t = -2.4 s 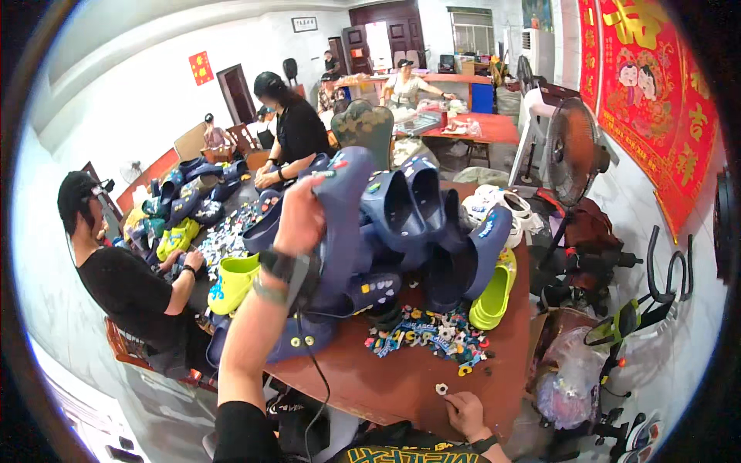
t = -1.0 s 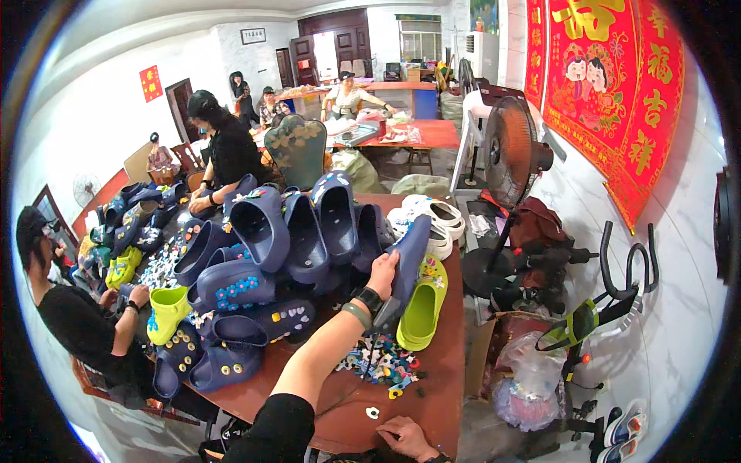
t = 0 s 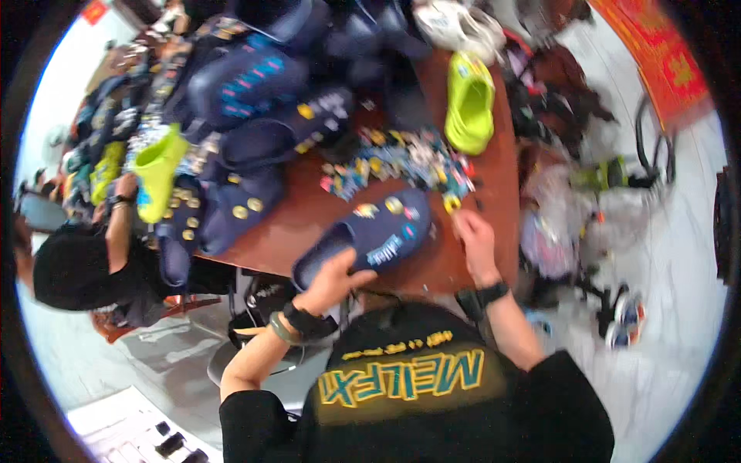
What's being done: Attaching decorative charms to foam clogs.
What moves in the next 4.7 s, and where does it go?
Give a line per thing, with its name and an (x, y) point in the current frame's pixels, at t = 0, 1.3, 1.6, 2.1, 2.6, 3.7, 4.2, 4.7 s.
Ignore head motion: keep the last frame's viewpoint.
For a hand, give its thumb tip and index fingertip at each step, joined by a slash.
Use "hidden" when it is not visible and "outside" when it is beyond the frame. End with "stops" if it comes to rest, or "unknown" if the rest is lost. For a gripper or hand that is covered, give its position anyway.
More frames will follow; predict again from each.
navy clog with Alice lettering: (365, 237) (349, 250) (349, 250) (383, 243) (384, 235) (384, 235) (367, 244) (368, 247)
left hand: (370, 275)/(363, 261) (450, 224)/(454, 220) (444, 214)/(456, 225) (386, 255)/(387, 237) (265, 178)/(268, 175) (267, 168)/(284, 169) (384, 271)/(369, 260) (390, 263)/(387, 257)
right hand: (455, 220)/(451, 221) (385, 190)/(380, 181) (380, 172)/(381, 169) (434, 214)/(432, 211) (400, 244)/(395, 244) (316, 283)/(311, 255) (365, 228)/(362, 217) (355, 216)/(371, 218)

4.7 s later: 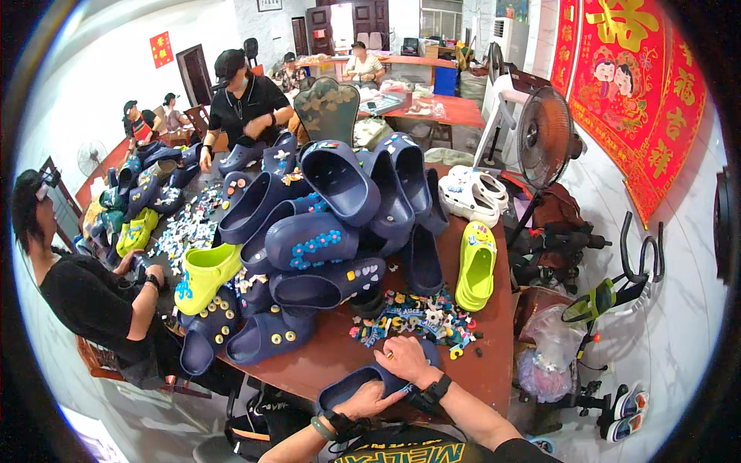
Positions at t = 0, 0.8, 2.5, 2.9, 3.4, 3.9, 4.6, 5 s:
rainbow striped charm: hidden hidden hidden (390, 361) (389, 359) (414, 352) hidden hidden
left hand: (403, 394)/(399, 389) (402, 394)/(400, 389) (385, 366)/(382, 372) (383, 365)/(382, 370) (388, 367)/(384, 369) (392, 363)/(391, 362) (387, 362)/(379, 369) (389, 363)/(385, 369)
right hand: (377, 354)/(389, 357) (382, 352)/(387, 355) (390, 363)/(386, 355) (391, 365)/(389, 356) (389, 358)/(388, 355) (415, 348)/(417, 349) (414, 355)/(413, 349) (402, 346)/(411, 351)

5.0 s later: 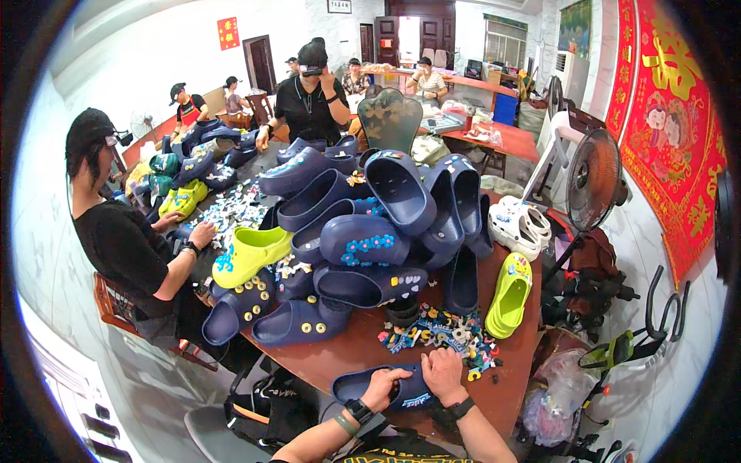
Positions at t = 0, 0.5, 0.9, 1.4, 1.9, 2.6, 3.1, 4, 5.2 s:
navy clog with Alice lettering: (394, 387) (394, 385) (398, 394) (397, 366) (399, 377) (399, 372) (390, 378) (398, 371) (391, 375)
blue Alice name charm: (416, 400) (416, 400) (416, 400) (416, 400) (416, 400) (416, 400) (416, 400) (416, 400) (432, 345)
left hand: (408, 372)/(403, 377) (409, 369)/(397, 376) (406, 380)/(400, 381) (393, 356)/(397, 356) (430, 370)/(427, 375) (426, 365)/(408, 378) (418, 374)/(423, 371) (402, 360)/(406, 365) (403, 359)/(406, 376)
right hand: (424, 358)/(432, 364) (422, 357)/(432, 366) (452, 349)/(457, 355) (448, 359)/(449, 351) (440, 351)/(448, 358) (457, 338)/(461, 349) (433, 384)/(427, 366) (426, 374)/(430, 359) (430, 351)/(436, 345)

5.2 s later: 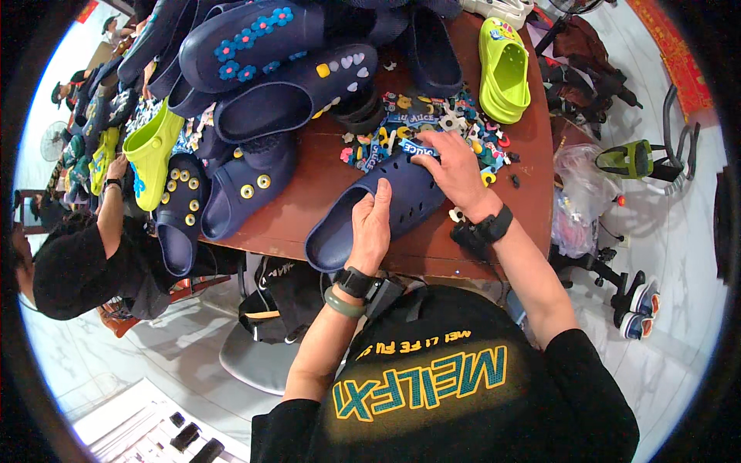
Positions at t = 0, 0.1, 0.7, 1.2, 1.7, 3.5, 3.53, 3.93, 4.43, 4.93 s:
navy clog with Alice lettering: (376, 208) (377, 210) (375, 212) (375, 208) (369, 224) (385, 197) stops
white and purple charm: hidden hidden hidden (456, 213) hidden (459, 214) (459, 214) (431, 228) (418, 220) (466, 198)
blue Alice name charm: (418, 149) (407, 149) (397, 160) (408, 163) (393, 175) (396, 164) stops
left hand: (384, 181)/(397, 203) (384, 182)/(394, 201) (393, 190)/(395, 183) (395, 187)/(399, 182) (400, 200)/(402, 199) (376, 181)/(385, 206) (378, 182)/(388, 206) (391, 210)/(394, 206) stops
right hand: (418, 158)/(424, 147) (415, 156)/(416, 145) (402, 168)/(397, 156) (418, 164)/(403, 160) (409, 178)/(402, 172) (454, 220)/(456, 210) (451, 223)/(452, 212) (433, 231)/(431, 223) (415, 225)/(416, 218) (499, 172)/(499, 161)

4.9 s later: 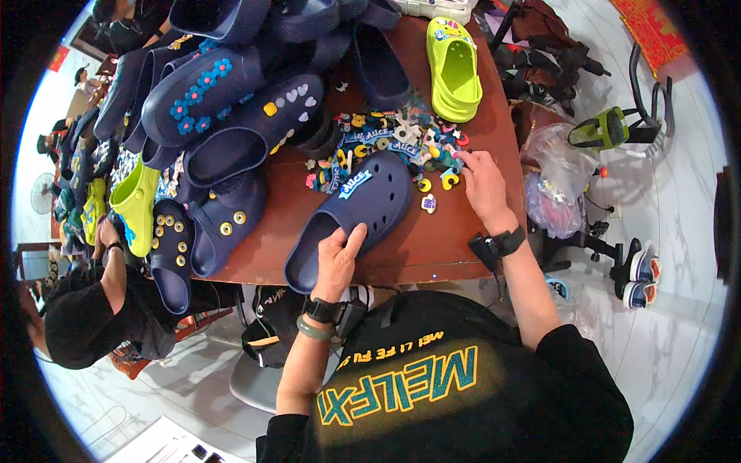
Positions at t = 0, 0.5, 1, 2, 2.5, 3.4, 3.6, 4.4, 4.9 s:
round yellow charm: (424, 184) (424, 184) (424, 184) (424, 184) (424, 184) (424, 185) (409, 200) (384, 221) (380, 219)
left hand: (362, 227)/(364, 222) (363, 227)/(366, 223) (364, 225)/(367, 223) (359, 223)/(354, 245) (378, 238)/(366, 231) (374, 232)/(366, 222) (374, 234)/(369, 226) stops
right hand: (464, 171)/(462, 160) (459, 166)/(461, 154) (420, 143)/(415, 117) (377, 233)/(384, 233) (370, 227)/(386, 224) (423, 189)/(428, 180) (409, 208)/(414, 199) (398, 235)/(389, 223) (386, 224)/(382, 213)

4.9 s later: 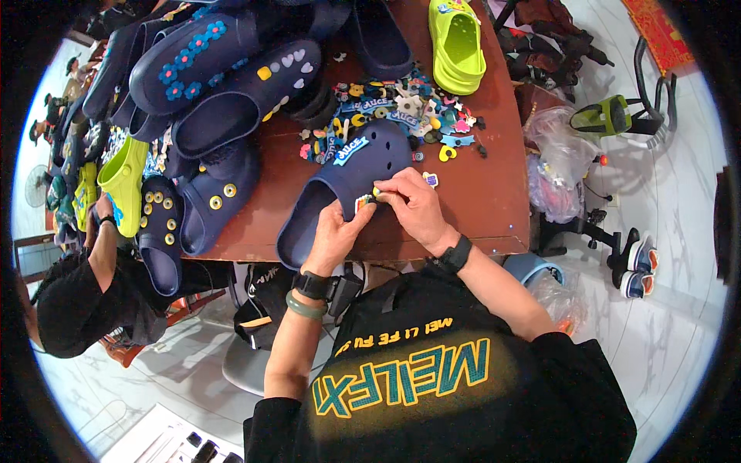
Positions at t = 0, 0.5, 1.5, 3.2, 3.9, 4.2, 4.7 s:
left hand: (371, 208)/(370, 200) (370, 207)/(368, 204) (372, 202)/(370, 197) (400, 174)/(385, 184) (382, 196)/(377, 181) (376, 199)/(371, 185) (383, 206)/(376, 194)
right hand: (383, 197)/(380, 186) (428, 165)/(429, 155) (393, 188)/(391, 182) (406, 183)/(402, 173) (411, 189)/(405, 184) (392, 197)/(391, 188) (394, 203)/(390, 195)

